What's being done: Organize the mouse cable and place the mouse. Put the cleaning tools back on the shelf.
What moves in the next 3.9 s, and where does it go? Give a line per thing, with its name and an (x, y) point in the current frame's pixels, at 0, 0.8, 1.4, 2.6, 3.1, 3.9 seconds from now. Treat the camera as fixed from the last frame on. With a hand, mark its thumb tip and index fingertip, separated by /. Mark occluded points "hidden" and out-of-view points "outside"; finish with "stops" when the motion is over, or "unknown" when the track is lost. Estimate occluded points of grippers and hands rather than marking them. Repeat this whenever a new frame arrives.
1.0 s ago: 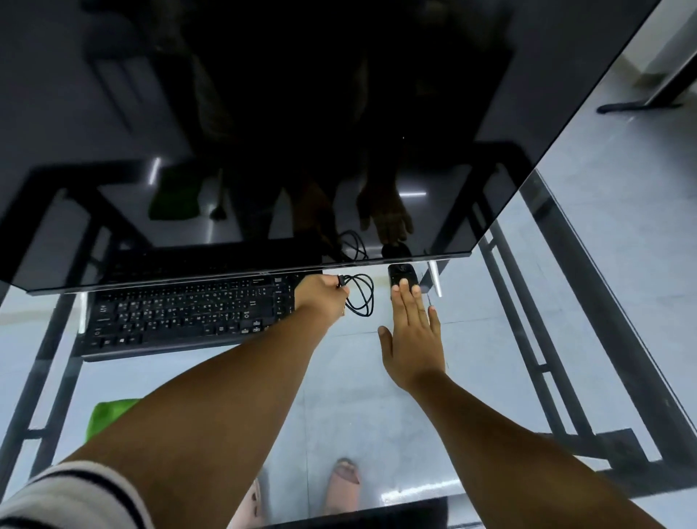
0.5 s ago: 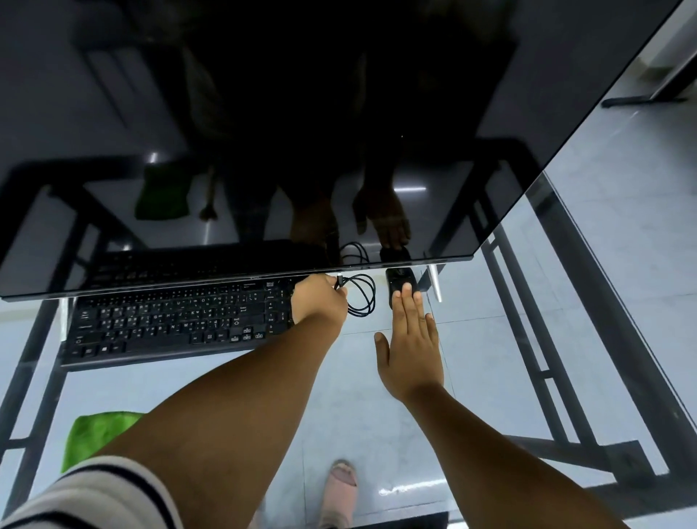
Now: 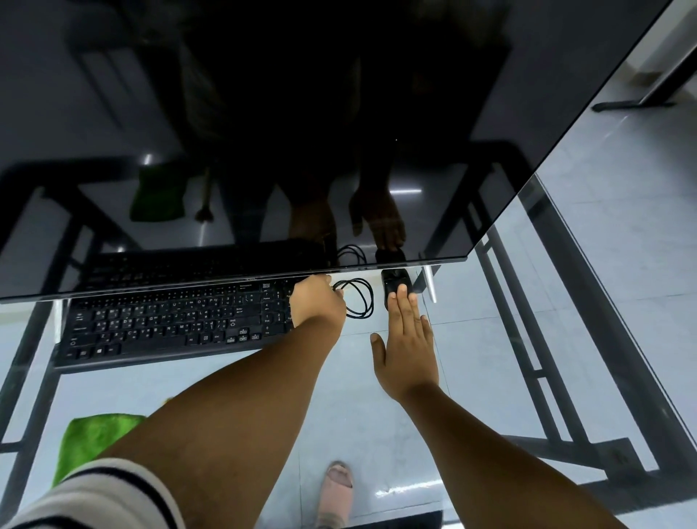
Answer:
coiled black mouse cable: (354, 298) (339, 306) (330, 320) (330, 320) hidden hidden
folded green cleaning cloth: (94, 442) (94, 442) (94, 442) outside hidden outside
small wooden-handled brush: hidden (129, 515) (129, 515) outside hidden outside
left hand: (335, 288)/(325, 275) (229, 335)/(233, 318) (90, 455)/(58, 439) outside unknown
right hand: (380, 332)/(396, 295) (315, 355)/(330, 313) (153, 443)/(182, 448) outside unknown

